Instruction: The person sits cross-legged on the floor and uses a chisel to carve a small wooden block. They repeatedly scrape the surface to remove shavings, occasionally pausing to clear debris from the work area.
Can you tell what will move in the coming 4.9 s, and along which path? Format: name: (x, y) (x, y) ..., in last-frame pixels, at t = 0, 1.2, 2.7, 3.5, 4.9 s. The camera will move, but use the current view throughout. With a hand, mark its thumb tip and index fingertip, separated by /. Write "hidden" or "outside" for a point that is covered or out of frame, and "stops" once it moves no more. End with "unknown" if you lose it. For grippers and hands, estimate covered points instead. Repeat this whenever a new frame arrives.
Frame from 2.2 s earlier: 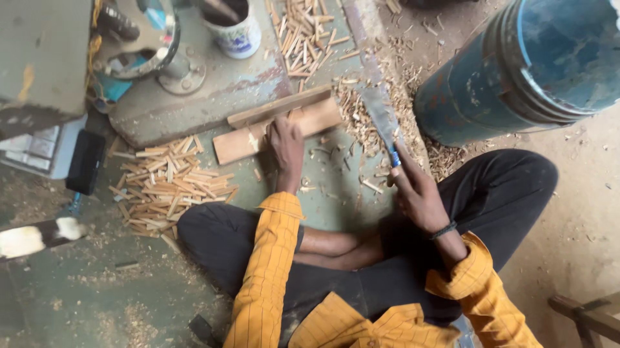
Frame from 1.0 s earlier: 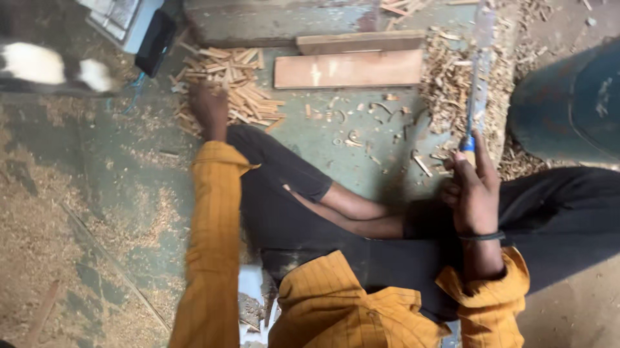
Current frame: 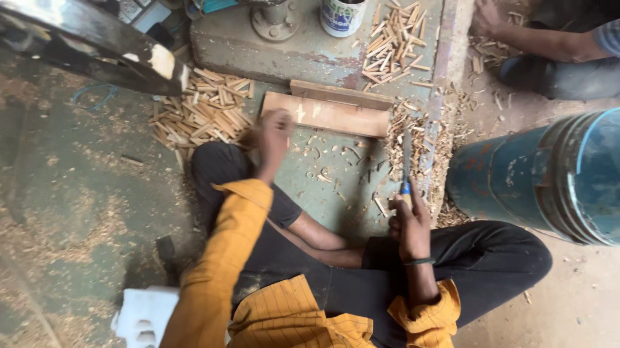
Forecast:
wide-bladed chisel with blue and wood handle: (407, 169) (356, 155) (343, 136) (325, 145) (325, 131)
left hand: (289, 109)/(289, 108) (338, 155)/(334, 124) (330, 154)/(335, 127) (353, 160)/(344, 164) (353, 160)/(332, 163)
right hand: (398, 202)/(411, 179) (349, 193)/(363, 170) (335, 176)/(346, 152) (325, 194)/(336, 178) (319, 177)/(326, 170)

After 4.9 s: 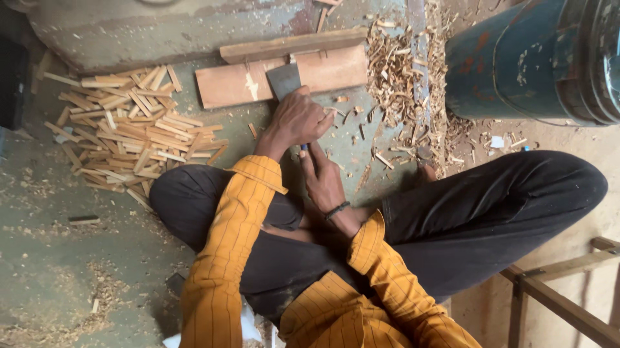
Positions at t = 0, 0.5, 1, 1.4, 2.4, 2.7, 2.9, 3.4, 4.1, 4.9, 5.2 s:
wide-bladed chisel with blue and wood handle: (288, 90) (281, 78) (288, 100) (294, 105) (283, 82) (343, 127) (383, 139) (372, 137) (298, 110) (288, 79) (287, 77)
left hand: (333, 113)/(310, 124) (329, 101)/(307, 110) (335, 125)/(312, 138) (340, 130)/(315, 140) (335, 108)/(314, 115) (302, 100)/(304, 98) (285, 69)/(279, 66) (293, 59)/(284, 58) (352, 136)/(324, 151) (339, 110)/(316, 121) (338, 109)/(318, 116)
right hand: (304, 153)/(307, 138) (300, 141)/(303, 126) (308, 166)/(308, 151) (312, 167)/(312, 151) (304, 145)/(309, 125) (356, 177)/(351, 153) (388, 184)/(382, 161) (378, 181)/(373, 156) (323, 167)/(320, 159) (309, 142)/(307, 137) (307, 138)/(305, 133)

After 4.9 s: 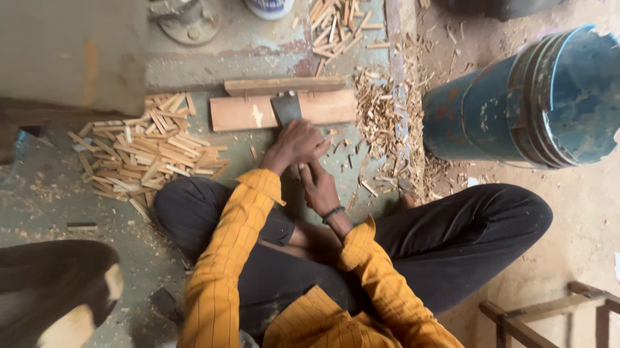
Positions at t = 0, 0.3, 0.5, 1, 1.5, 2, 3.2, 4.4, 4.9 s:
wide-bladed chisel with blue and wood handle: (289, 114) (288, 112) (286, 128) (294, 131) (289, 111) (290, 129) (307, 135) (301, 112) (376, 185)
left hand: (331, 143)/(311, 152) (330, 142)/(313, 147) (329, 156)/(311, 163) (334, 162)/(312, 167) (329, 142)/(311, 145) (330, 161)/(310, 165) (341, 169)/(320, 176) (334, 144)/(321, 146) (300, 104)/(290, 92)
right hand: (303, 169)/(302, 164) (301, 165)/(300, 161) (304, 183)/(303, 177) (307, 185)/(306, 183) (301, 163)/(299, 160) (304, 184)/(301, 181) (313, 190)/(311, 191) (305, 169)/(303, 162) (367, 233)/(369, 222)

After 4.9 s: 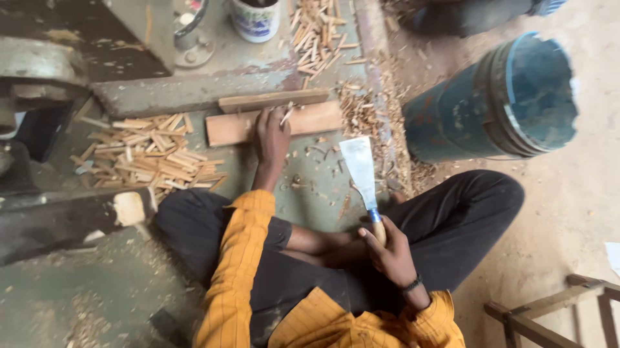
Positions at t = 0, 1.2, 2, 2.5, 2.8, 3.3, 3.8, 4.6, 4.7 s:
wide-bladed chisel with blue and wood handle: (365, 186) (455, 201) (469, 233) (470, 225) (478, 235) (492, 230) (496, 228) (366, 178) (324, 166)
small thin wooden stick: (286, 117) (337, 194) (274, 142) (265, 117) (266, 119) (273, 117) (273, 120) (274, 113) (278, 114)
left hand: (289, 118)/(278, 108) (342, 193)/(347, 188) (276, 144)/(272, 139) (261, 123)/(260, 119) (261, 128)/(258, 124) (264, 118)/(266, 110) (273, 125)/(271, 121) (281, 107)/(276, 107) (285, 124)/(283, 122)
right hand: (361, 231)/(362, 221) (436, 245)/(439, 238) (446, 267)/(441, 253) (447, 267)/(441, 251) (453, 268)/(447, 252) (462, 264)/(457, 250) (464, 262)/(460, 248) (363, 217)/(369, 196) (328, 207)/(338, 181)

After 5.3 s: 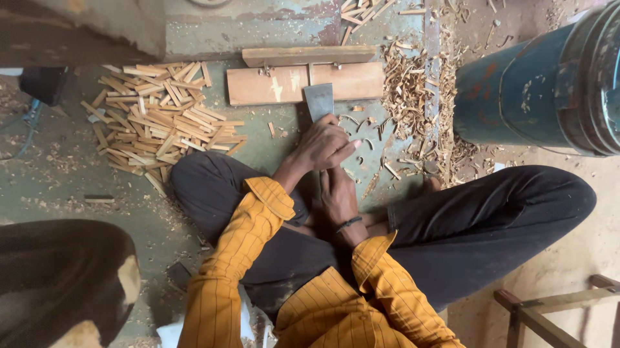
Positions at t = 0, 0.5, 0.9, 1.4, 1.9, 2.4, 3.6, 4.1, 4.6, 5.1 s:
wide-bladed chisel with blue and wood handle: (321, 106) (316, 85) (338, 132) (346, 139) (316, 105) (314, 87) (510, 203) (492, 195) (508, 183) (518, 192)
small thin wooden stick: (310, 74) (310, 74) (310, 74) (309, 74) (311, 74) (311, 74) (338, 84) (352, 99) (368, 116) (368, 116)
left hand: (356, 144)/(334, 153) (351, 118)/(331, 127) (310, 88)/(307, 84) (306, 76)/(304, 77) (353, 142)/(331, 151) (344, 126)/(327, 136) (328, 91)/(326, 89) (370, 116)/(370, 104) (228, 85)/(230, 70) (192, 76)/(186, 69)
right hand: (323, 169)/(325, 161) (314, 150)/(319, 139) (340, 175)/(345, 151) (343, 179)/(357, 153) (319, 170)/(321, 161) (314, 156)/(319, 148) (483, 249)/(508, 221) (475, 247)/(494, 215) (486, 235)/(512, 205) (494, 242)/(517, 212)

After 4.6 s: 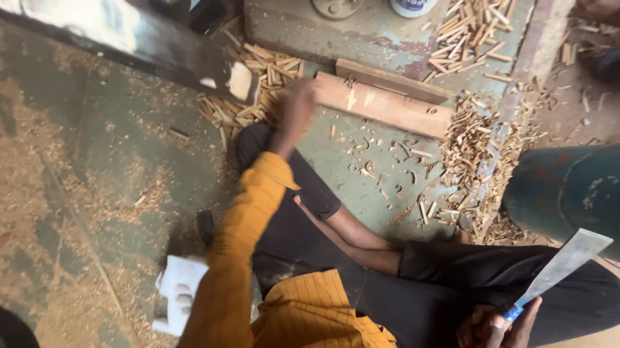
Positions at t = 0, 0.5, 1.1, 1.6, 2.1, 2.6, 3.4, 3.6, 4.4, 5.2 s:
wide-bladed chisel with blue and wood handle: (547, 278) (554, 285) (552, 284) (392, 140) (390, 138) (391, 124) (375, 130) (378, 116) (390, 144) (390, 120)
left hand: (316, 89)/(323, 77) (292, 72)/(289, 65) (392, 107)/(388, 103) (416, 187)/(396, 190) (411, 181)/(388, 185) (408, 170)/(387, 177) (397, 169)/(379, 174) (402, 155)/(385, 158) (409, 188)/(385, 194) (406, 160)/(386, 162)
right hand: (504, 321)/(545, 304) (509, 325)/(547, 306) (504, 321)/(545, 303) (377, 201)/(382, 195) (373, 194)/(377, 189) (373, 186)/(376, 184) (359, 188)/(363, 185) (365, 172)/(369, 169) (371, 205)/(368, 202) (370, 172)/(367, 170)

